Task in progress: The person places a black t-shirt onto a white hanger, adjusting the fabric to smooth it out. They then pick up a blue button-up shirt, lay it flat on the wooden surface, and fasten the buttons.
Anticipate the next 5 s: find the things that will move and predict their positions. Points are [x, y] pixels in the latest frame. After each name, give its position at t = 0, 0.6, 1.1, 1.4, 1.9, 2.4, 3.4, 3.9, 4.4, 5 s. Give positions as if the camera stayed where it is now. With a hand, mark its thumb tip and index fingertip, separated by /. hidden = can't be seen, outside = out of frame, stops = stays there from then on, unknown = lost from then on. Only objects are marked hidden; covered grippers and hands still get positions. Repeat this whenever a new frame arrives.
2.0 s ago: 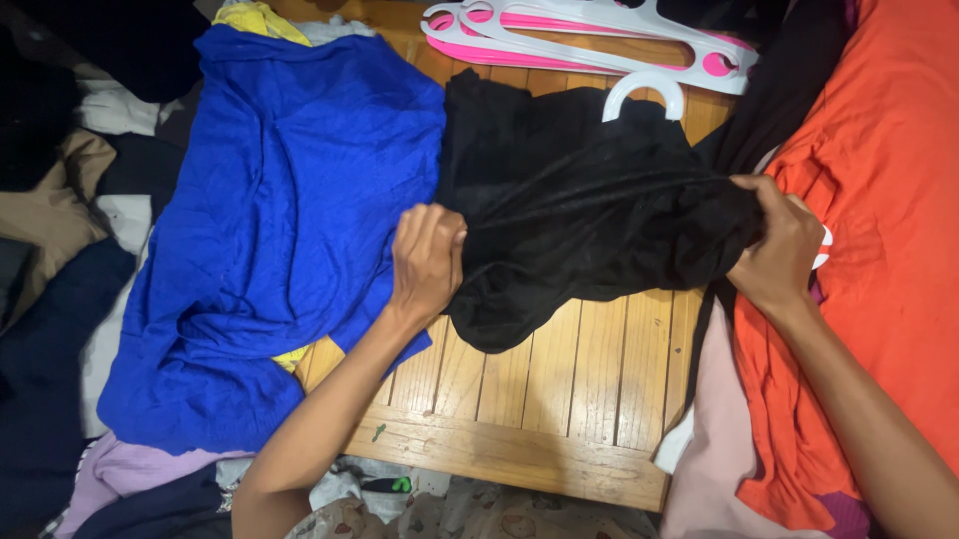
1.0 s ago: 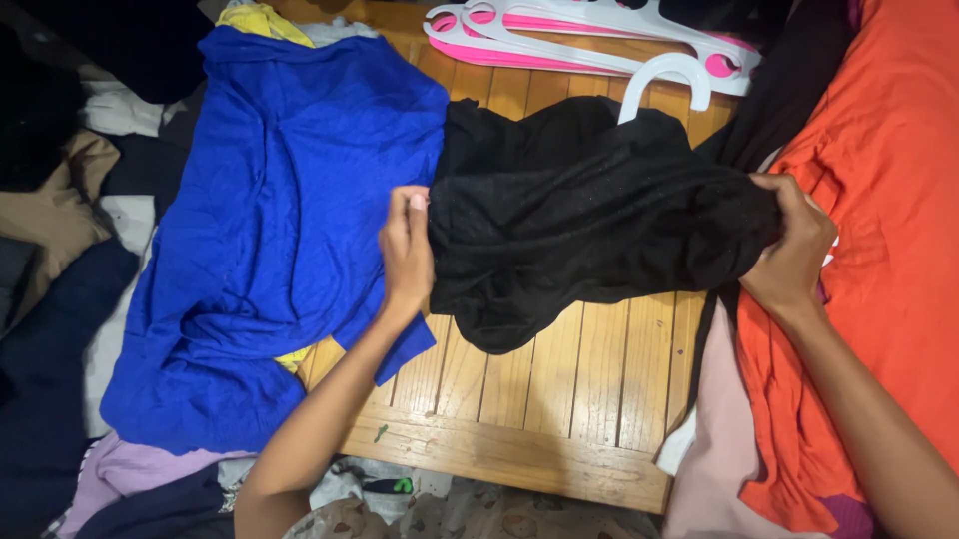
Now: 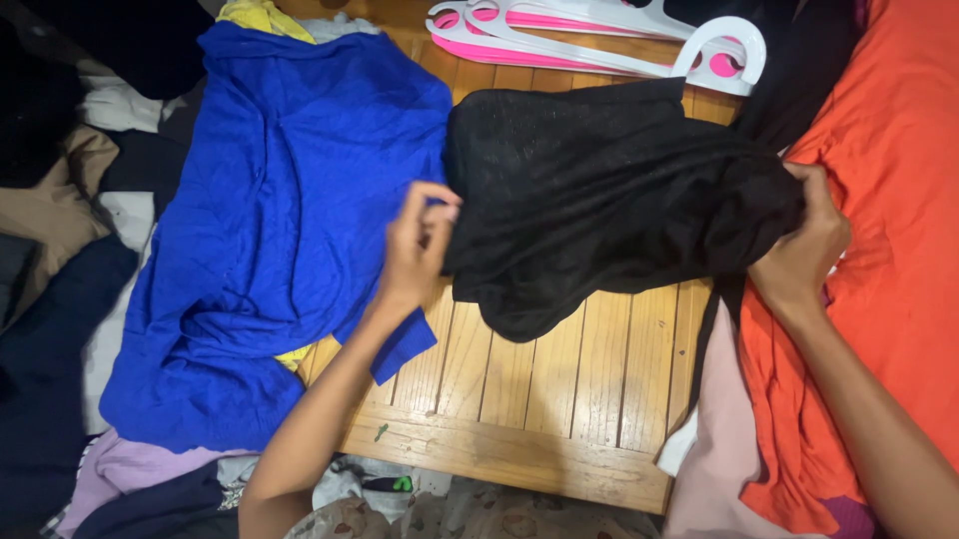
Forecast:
black t-shirt: [607, 202] [607, 218] [607, 226] [612, 225] [613, 229] [609, 249] [614, 254] [606, 256] [607, 246] [609, 238]
white plastic hanger: [652, 150] [637, 166] [631, 189] [642, 184] [632, 189] [622, 201] [619, 204] [602, 215] [553, 204] [509, 181]
left hand: [444, 211]/[454, 207] [466, 224]/[476, 205] [441, 212]/[454, 202] [471, 229]/[481, 228] [529, 271]/[550, 264] [455, 222]/[432, 185] [486, 241]/[474, 206] [501, 246]/[493, 228] [454, 225]/[451, 207] [417, 202]/[419, 184]
right hand: [758, 206]/[777, 181] [746, 214]/[759, 187] [740, 217]/[746, 195] [750, 218]/[752, 191] [741, 223]/[753, 194] [758, 214]/[756, 204] [753, 217]/[752, 207] [736, 219]/[728, 204] [799, 183]/[775, 171] [807, 182]/[810, 185]

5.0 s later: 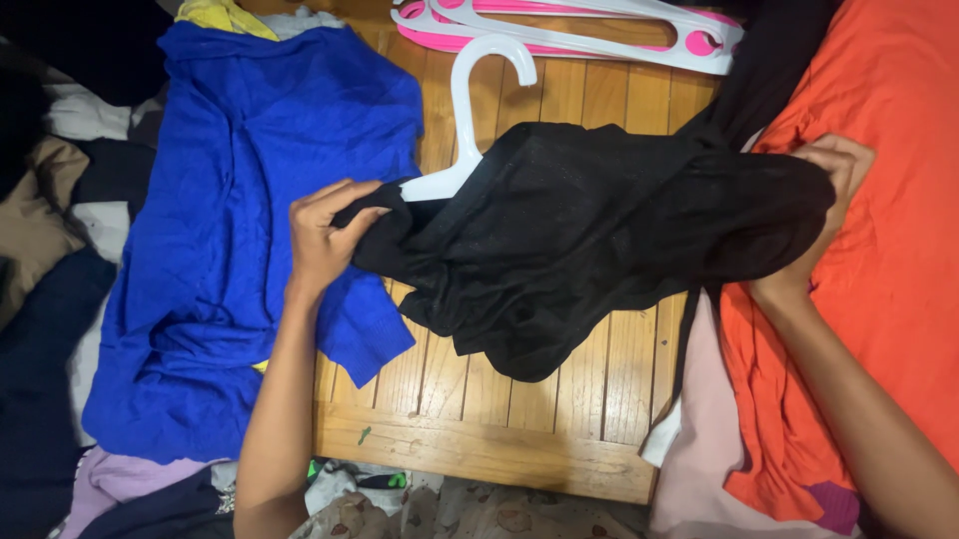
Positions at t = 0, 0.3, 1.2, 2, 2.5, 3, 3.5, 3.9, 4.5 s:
black t-shirt: [581, 234] [587, 234] [587, 236] [585, 246] [566, 215] [584, 221] [594, 217] [591, 222] [604, 218]
white plastic hanger: [477, 180] [472, 177] [472, 169] [472, 165] [443, 132] [507, 201] [527, 260] [530, 260] [520, 240]
left hand: [385, 205]/[385, 186] [386, 203]/[384, 185] [388, 199]/[386, 183] [379, 194]/[381, 175] [356, 179]/[351, 174] [355, 209]/[361, 207] [413, 240]/[415, 258] [416, 241]/[418, 254] [397, 226]/[402, 231]
right hand: [783, 167]/[785, 171] [776, 175]/[781, 175] [768, 183]/[779, 177] [724, 201]/[708, 203] [690, 235]/[677, 211] [780, 174]/[792, 153] [674, 213]/[669, 200] [627, 173]/[601, 156] [670, 122]/[647, 132]

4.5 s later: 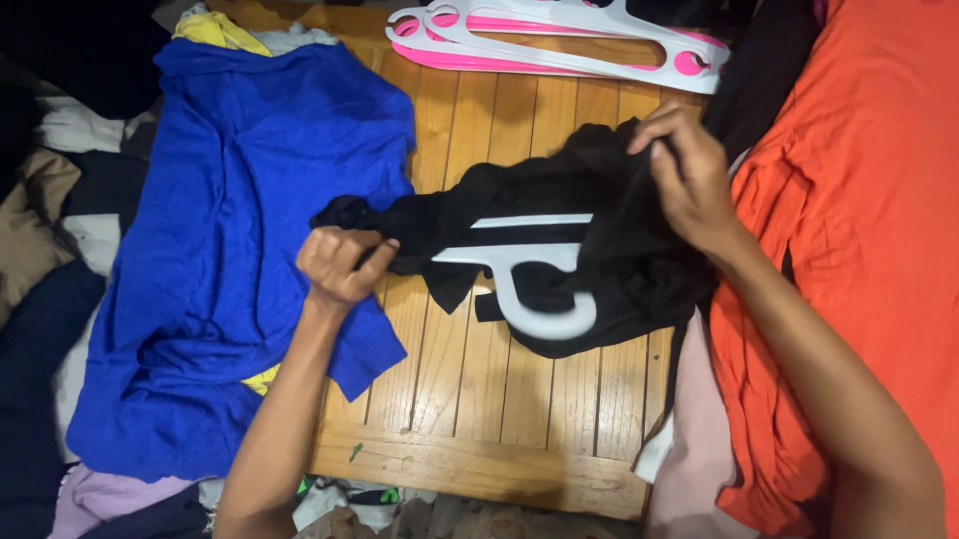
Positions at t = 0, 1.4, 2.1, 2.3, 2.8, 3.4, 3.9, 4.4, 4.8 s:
black t-shirt: [592, 232] [573, 216] [572, 215] [574, 215] [574, 226] [582, 223] [585, 221] [584, 217] [572, 244]
white plastic hanger: [509, 253] [457, 134] [458, 134] [459, 132] [453, 129] [451, 142] [454, 148] [456, 151] [497, 195]
left hand: [387, 240]/[392, 245] [359, 197]/[352, 193] [370, 192]/[362, 187] [370, 191]/[363, 185] [364, 191]/[354, 184] [353, 201]/[350, 199] [355, 204]/[352, 204] [347, 209]/[347, 208] [361, 219]/[366, 221]
right hand: [655, 139]/[633, 148] [680, 128]/[676, 145] [704, 151]/[680, 200] [700, 207]/[688, 240] [720, 281]/[720, 292] [728, 117]/[744, 81] [851, 89]/[822, 110] [825, 93]/[826, 74] [657, 155]/[646, 145]

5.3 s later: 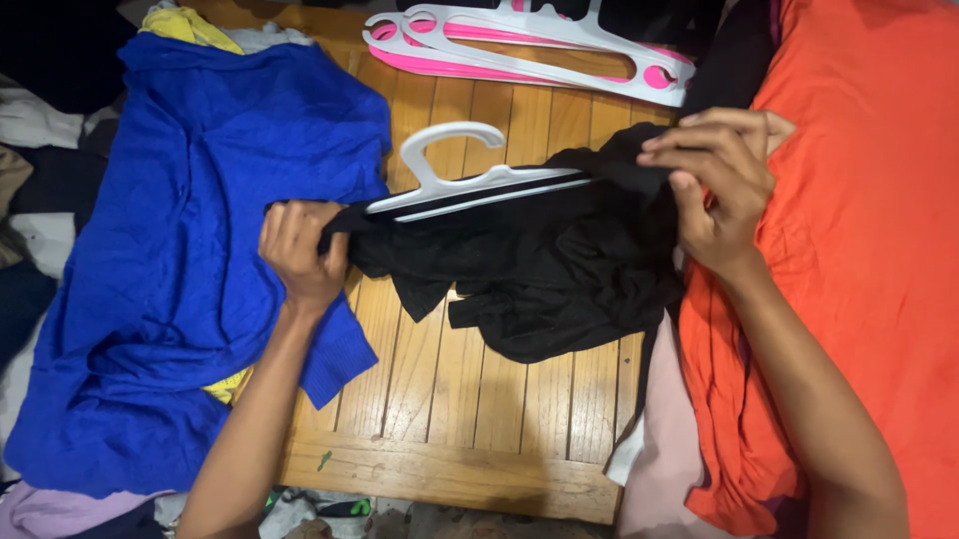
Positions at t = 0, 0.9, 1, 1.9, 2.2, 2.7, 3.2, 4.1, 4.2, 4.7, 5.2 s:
black t-shirt: [547, 252] [553, 247] [556, 247] [543, 257] [540, 252] [533, 240] [537, 250] [562, 218] [560, 196] [483, 186] [530, 181]
white plastic hanger: [462, 187] [447, 179] [447, 176] [480, 196] [504, 182] [545, 153] [531, 185] [471, 156] [432, 137] [301, 62] [293, 64]
left hand: [341, 211]/[340, 217] [323, 210]/[326, 215] [324, 210]/[326, 213] [357, 222]/[350, 230] [366, 240]/[355, 211] [284, 225]/[275, 209] [370, 243]/[350, 202] [343, 241]/[347, 216] [315, 226]/[326, 210] [263, 183]/[258, 179] [259, 177]/[249, 173]
right hand: [674, 179]/[643, 162] [770, 107]/[739, 114] [818, 107]/[782, 115] [612, 173]/[604, 151] [641, 152]/[638, 144] [690, 130]/[683, 123] [672, 145]/[651, 137] [703, 147]/[775, 85] [711, 129]/[781, 74] [578, 212]/[573, 226] [678, 165]/[670, 138]

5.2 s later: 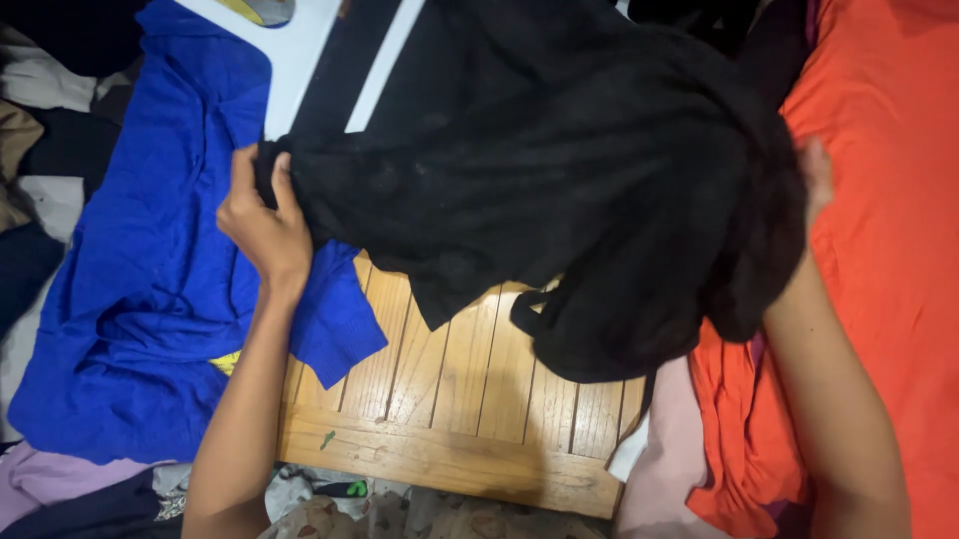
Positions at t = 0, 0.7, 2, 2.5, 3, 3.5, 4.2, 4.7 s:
black t-shirt: [554, 172] [491, 175] [482, 182] [504, 188] [506, 174] [489, 171] [483, 153] [551, 206]
white plastic hanger: [322, 37] [306, 40] [314, 49] [316, 46] [319, 46] [318, 48] [328, 41] [439, 205]
left hand: [281, 152]/[271, 147] [268, 154]/[267, 158] [275, 156]/[274, 155] [277, 154]/[275, 161] [278, 154]/[277, 163] [279, 155]/[278, 164] [269, 180]/[264, 165] [283, 307]/[276, 294]
right hand: [705, 165]/[697, 138] [694, 182]/[665, 178] [600, 346]/[571, 323] [796, 323]/[776, 286] [744, 267]/[743, 172] [676, 271]/[651, 179] [757, 142]/[759, 96] [756, 159]/[753, 120]

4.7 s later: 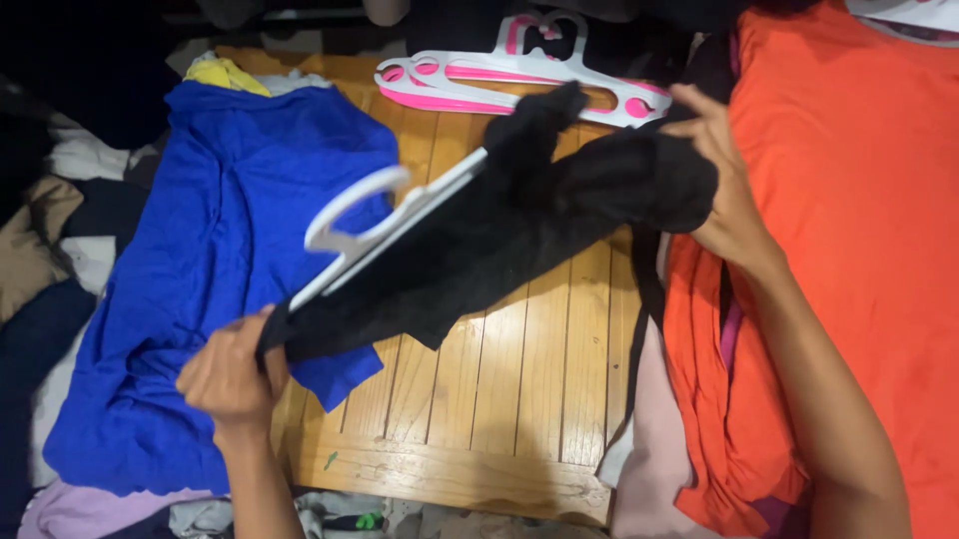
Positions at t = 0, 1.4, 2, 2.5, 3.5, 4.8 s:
black t-shirt: [494, 225] outside [946, 213] [908, 147] outside outside
white plastic hanger: [393, 228] outside outside outside [943, 39] [943, 39]
left hand: [272, 325]/[267, 315] [912, 251]/[887, 153] [856, 108]/[853, 42] [827, 46]/outside [933, 216]/[900, 146] [788, 174]/[797, 162]
right hand: [661, 174]/[661, 142] outside outside outside outside outside

